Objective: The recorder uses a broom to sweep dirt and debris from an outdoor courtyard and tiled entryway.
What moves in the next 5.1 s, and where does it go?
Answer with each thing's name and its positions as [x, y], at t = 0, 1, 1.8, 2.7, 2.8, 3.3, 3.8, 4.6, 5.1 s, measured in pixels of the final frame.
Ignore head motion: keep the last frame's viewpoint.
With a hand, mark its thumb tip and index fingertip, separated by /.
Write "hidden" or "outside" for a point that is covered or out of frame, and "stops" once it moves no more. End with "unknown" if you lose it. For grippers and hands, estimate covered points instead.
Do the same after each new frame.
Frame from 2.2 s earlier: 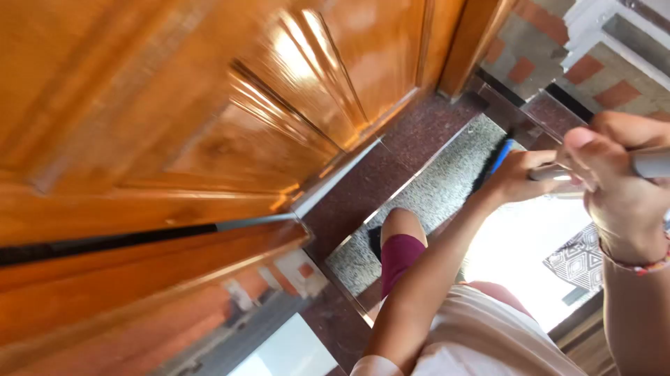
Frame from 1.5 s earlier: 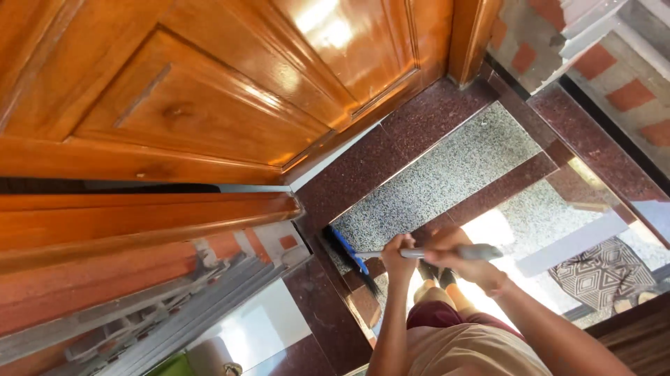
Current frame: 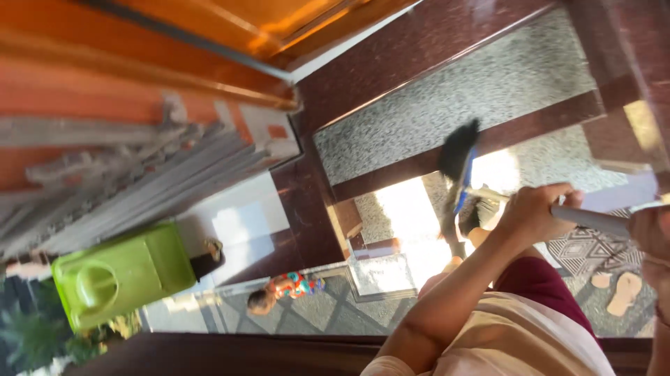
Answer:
blue broom with black bristles and grey handle: [513, 203] [567, 253] outside outside outside outside outside outside outside
left hand: [580, 198]/[570, 207] [598, 258]/[578, 258] outside outside outside outside outside outside outside
right hand: [649, 224]/[647, 250] [605, 291]/[601, 296] outside outside outside outside outside outside outside

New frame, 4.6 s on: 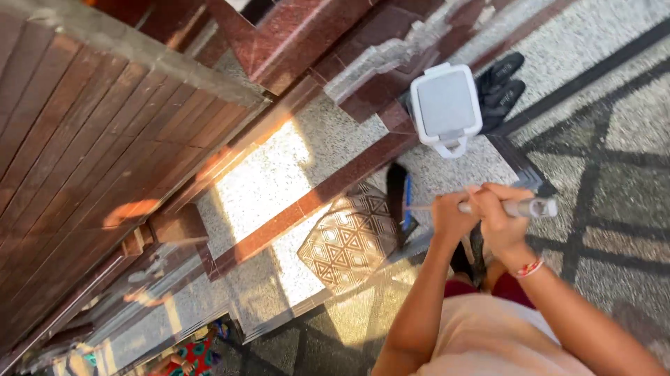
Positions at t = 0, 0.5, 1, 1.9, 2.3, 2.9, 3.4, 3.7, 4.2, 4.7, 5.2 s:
blue broom with black bristles and grey handle: [455, 208] [617, 197] outside outside outside outside hidden hidden hidden hidden hidden
left hand: [482, 204]/[468, 210] [647, 211]/[624, 206] outside outside outside outside unknown
right hand: [475, 187]/[488, 213] [652, 182]/[652, 205] outside outside outside unknown

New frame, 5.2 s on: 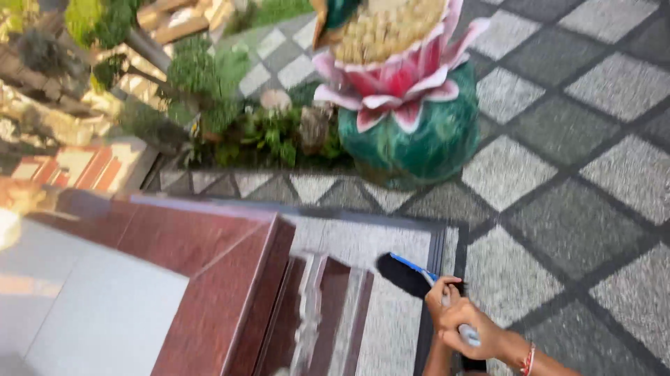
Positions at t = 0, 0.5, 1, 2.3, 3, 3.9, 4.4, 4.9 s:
blue broom with black bristles and grey handle: [445, 300] [607, 93] outside outside outside outside outside outside
left hand: [451, 283]/[456, 278] [627, 101]/[634, 88] outside outside unknown
right hand: [442, 326]/[458, 329] [624, 84]/[630, 93] outside outside outside outside outside outside

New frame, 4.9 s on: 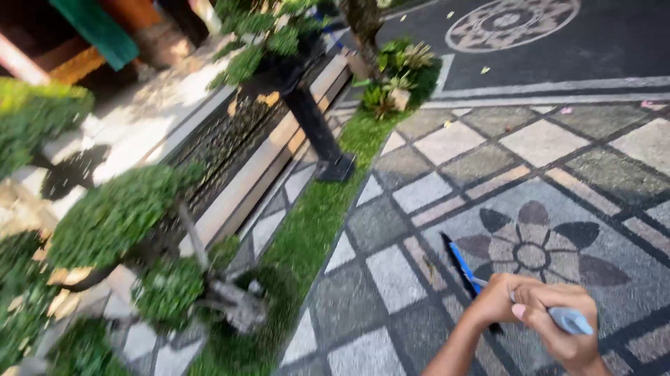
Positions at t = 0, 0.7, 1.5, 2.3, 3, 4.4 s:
blue broom with black bristles and grey handle: [502, 295] [507, 94] outside outside outside outside
left hand: [534, 310]/[538, 292] [522, 102]/[527, 99] outside outside outside outside
right hand: [521, 307]/[546, 322] [510, 84]/[523, 82] outside outside outside outside

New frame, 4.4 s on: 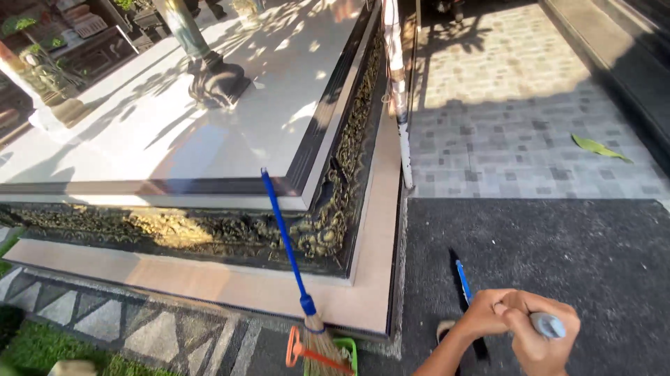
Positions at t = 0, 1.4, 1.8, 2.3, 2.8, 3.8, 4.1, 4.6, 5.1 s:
blue broom with black bristles and grey handle: [492, 310] [390, 41] [417, 8] outside outside outside outside [418, 4] [409, 13]
left hand: [523, 318]/[521, 312] outside outside outside outside outside outside outside outside
right hand: [510, 308]/[521, 323] outside outside outside outside outside outside outside outside

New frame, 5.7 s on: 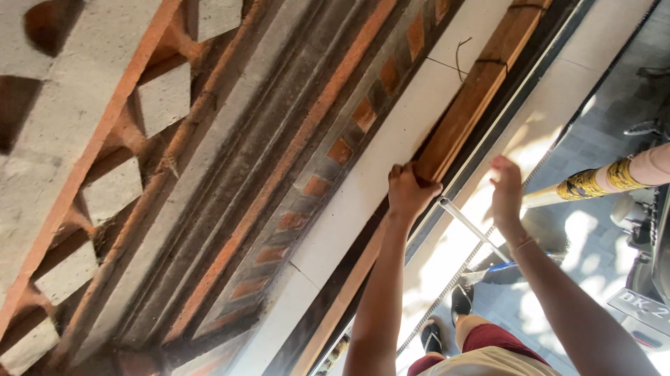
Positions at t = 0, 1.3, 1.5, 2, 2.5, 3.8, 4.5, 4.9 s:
tied bundle of wooden slats: [476, 92] outside outside outside outside outside outside outside
left hand: [438, 187]/[416, 167] outside outside outside outside outside outside outside
right hand: [499, 166]/[493, 160] outside outside outside outside outside outside outside

